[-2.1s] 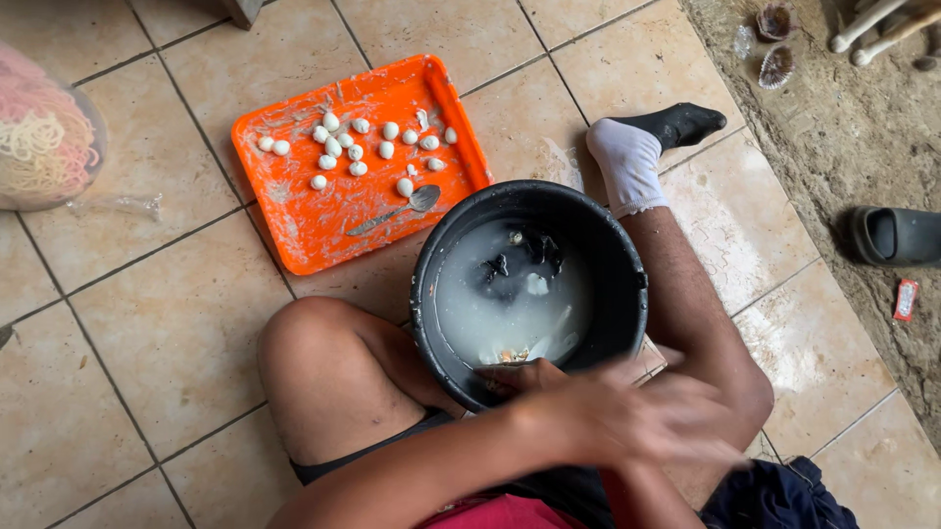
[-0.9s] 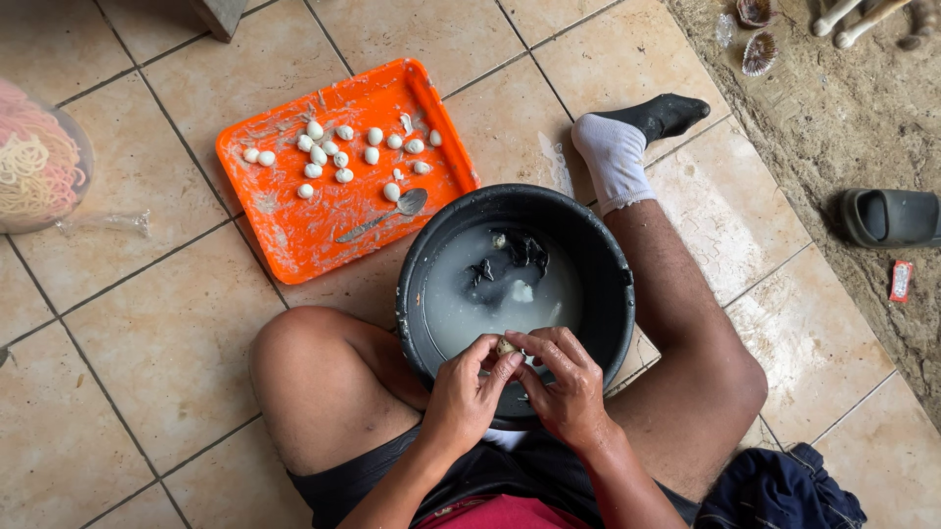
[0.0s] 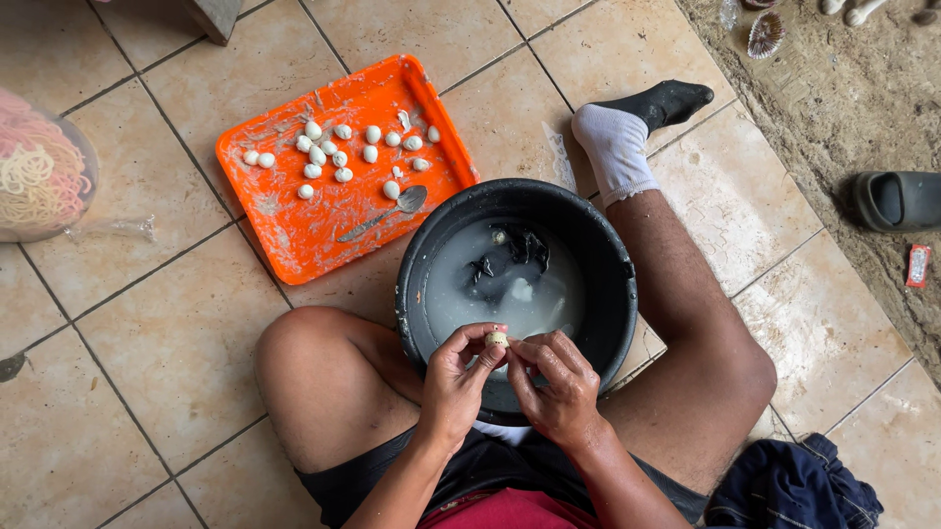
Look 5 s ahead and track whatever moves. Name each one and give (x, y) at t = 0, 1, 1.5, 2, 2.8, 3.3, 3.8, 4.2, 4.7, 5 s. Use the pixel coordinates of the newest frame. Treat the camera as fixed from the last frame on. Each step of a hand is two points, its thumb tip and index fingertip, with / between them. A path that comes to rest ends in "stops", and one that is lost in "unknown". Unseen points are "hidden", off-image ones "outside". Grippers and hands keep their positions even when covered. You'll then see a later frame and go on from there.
small quail egg: (496, 339) (498, 351) (490, 342) (491, 335) (469, 319) (482, 326) (473, 309) (498, 319) (515, 328) (508, 323)
left hand: (502, 344)/(505, 327) (487, 353)/(500, 333) (482, 342)/(496, 326) (483, 343)/(482, 324) (453, 320)/(466, 299) (467, 329)/(473, 305) (472, 311)/(484, 293) (504, 320)/(507, 306) (500, 325)/(524, 313) (505, 331)/(517, 304)
right hand: (511, 351)/(512, 341) (509, 349)/(509, 346) (523, 328)/(518, 328) (504, 339)/(508, 331) (522, 315)/(519, 314) (495, 333)/(501, 326) (522, 316)/(523, 313) (510, 328)/(516, 313) (554, 309)/(550, 310) (541, 322)/(547, 311)

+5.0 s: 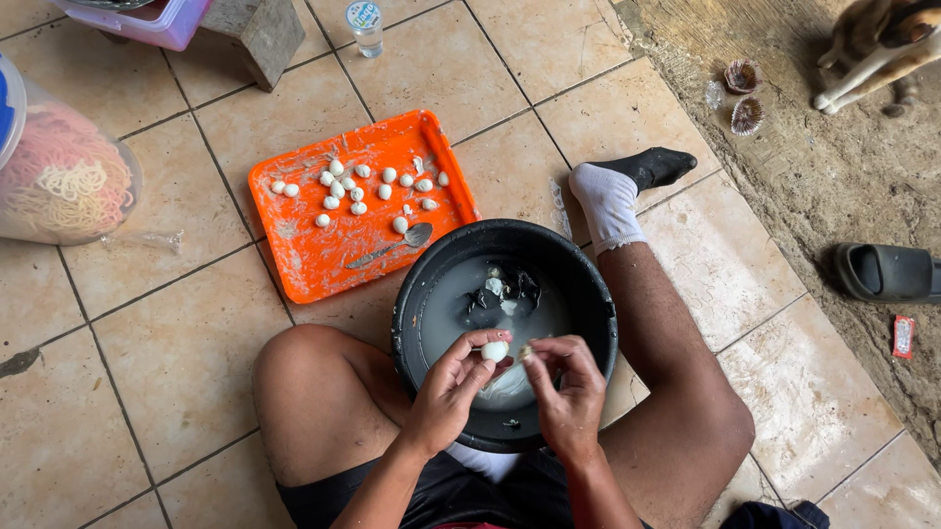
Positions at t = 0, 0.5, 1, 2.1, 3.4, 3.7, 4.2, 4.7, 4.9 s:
small quail egg: (494, 350) (491, 356) (358, 243) (325, 198) stops
crumpled black plastic bag: (501, 295) (501, 295) (501, 295) (543, 321) (467, 323) (468, 340) (456, 349) stops
left hand: (492, 359)/(506, 335) (487, 358)/(505, 345) (335, 248)/(357, 241) (452, 311)/(448, 273) (440, 306)/(435, 270) (437, 302)/(430, 266) stops
right hand: (527, 354)/(533, 344) (536, 343)/(535, 338) (525, 360)/(524, 349) (570, 347)/(577, 352) (498, 285)/(491, 284) (490, 383)/(478, 368) (466, 421)/(457, 397) (486, 420)/(477, 407) (496, 426)/(479, 412)

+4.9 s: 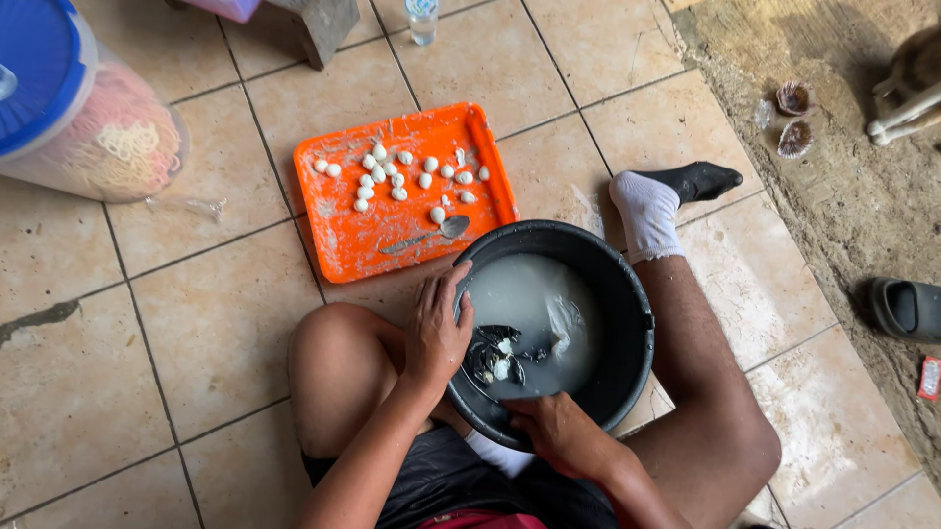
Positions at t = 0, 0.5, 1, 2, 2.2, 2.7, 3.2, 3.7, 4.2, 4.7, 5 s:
small quail egg: hidden hidden (546, 352) (547, 353) (546, 357) (551, 358) (535, 349) (536, 355) (539, 363) (535, 372) (528, 359)
left hand: (465, 294)/(462, 262) (516, 333)/(516, 310) (553, 359)/(554, 355) (542, 357)/(553, 347) (544, 360)/(555, 351) (543, 353)/(561, 343) (531, 354)/(533, 339) (532, 360)/(538, 346) (535, 363)/(541, 351) (532, 369)/(537, 358) (530, 365)/(530, 350)
right hand: (517, 423)/(500, 408) (535, 373)/(533, 353) (553, 363)/(558, 345) (554, 364)/(559, 357) (556, 364)/(562, 357) (557, 357)/(552, 357) (543, 361)/(549, 349) (549, 361)/(552, 355) (549, 359)/(550, 355) (549, 356)/(552, 356) (544, 369)/(549, 358)

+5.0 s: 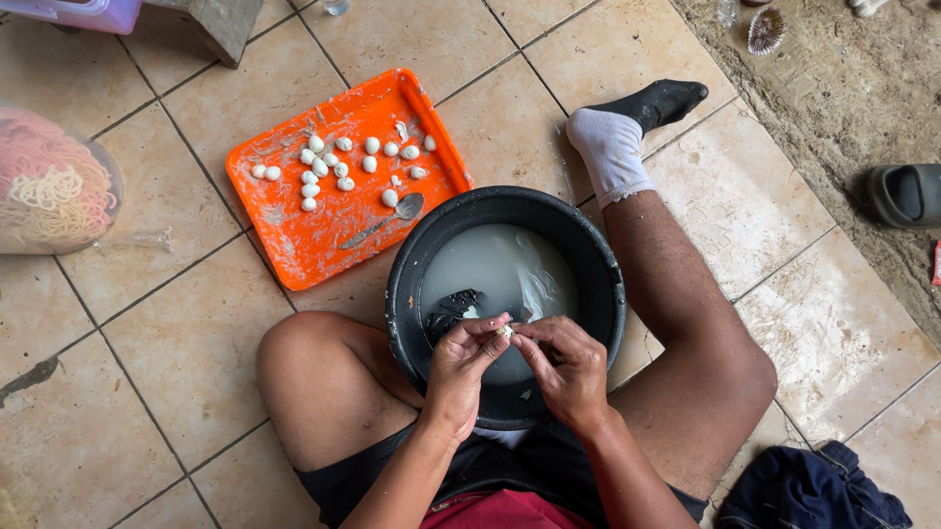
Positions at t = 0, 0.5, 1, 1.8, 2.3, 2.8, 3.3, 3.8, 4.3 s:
left hand: (506, 337)/(505, 322) (496, 335)/(496, 320) (499, 341)/(493, 321) (477, 322)/(493, 312) (497, 332)/(511, 332) (485, 326)/(509, 320) (497, 342)/(509, 329) (490, 340)/(511, 322) (482, 334)/(498, 317)
right hand: (520, 339)/(523, 327) (540, 321)/(540, 322) (520, 334)/(521, 330) (538, 322)/(543, 314) (521, 339)/(526, 332) (511, 348)/(516, 339) (521, 338)/(520, 336) (522, 339)/(518, 339) (529, 343)/(529, 338)

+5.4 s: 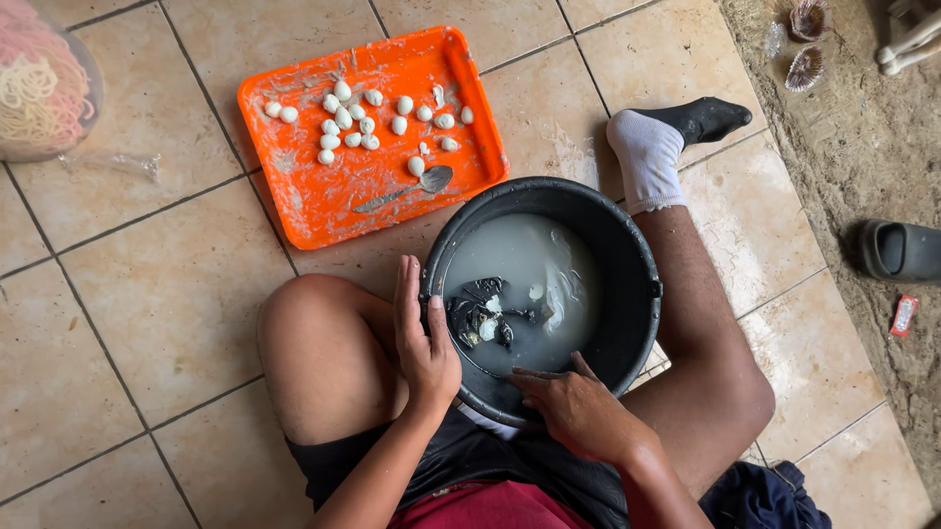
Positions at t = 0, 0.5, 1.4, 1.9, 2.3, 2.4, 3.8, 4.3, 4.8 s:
small quail egg: hidden (536, 355) (543, 337) (547, 350) (540, 350) (541, 340) (530, 354) (532, 345) (516, 337)
left hand: (438, 299)/(413, 260) (498, 330)/(480, 293) (539, 343)/(547, 325) (541, 355)/(553, 334) (539, 355)/(553, 332) (533, 346)/(543, 317) (537, 369)/(522, 350) (528, 349)/(541, 325) (513, 343)/(514, 324)
right hand: (535, 401)/(511, 374) (536, 373)/(527, 342) (557, 352)/(562, 334) (560, 352)/(563, 349) (558, 351)/(562, 348) (557, 343)/(554, 342) (546, 365)/(558, 354) (546, 359)/(544, 361) (558, 351)/(569, 336)

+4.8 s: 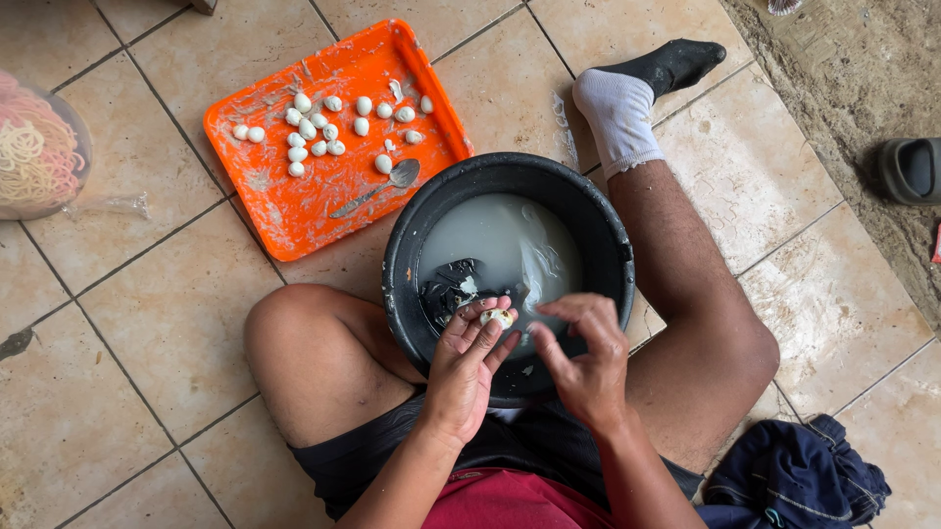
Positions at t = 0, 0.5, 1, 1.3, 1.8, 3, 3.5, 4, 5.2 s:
small quail egg: (497, 319) (519, 334) (517, 340) (520, 342) (512, 330) (505, 330) (506, 344) (507, 341) (511, 337)
left hand: (494, 325)/(495, 306) (521, 340)/(516, 322) (521, 349)/(514, 333) (519, 352)/(519, 330) (504, 334)/(511, 317) (496, 327)/(514, 299) (505, 348)/(511, 308) (514, 352)/(521, 312) (500, 339)/(525, 321)
right hand: (538, 328)/(547, 311) (539, 327)/(547, 327) (538, 334)/(542, 333) (537, 339)/(539, 333) (549, 324)/(552, 311) (532, 333)/(530, 335) (544, 320)/(545, 316) (525, 346)/(528, 334) (526, 337)/(520, 335)

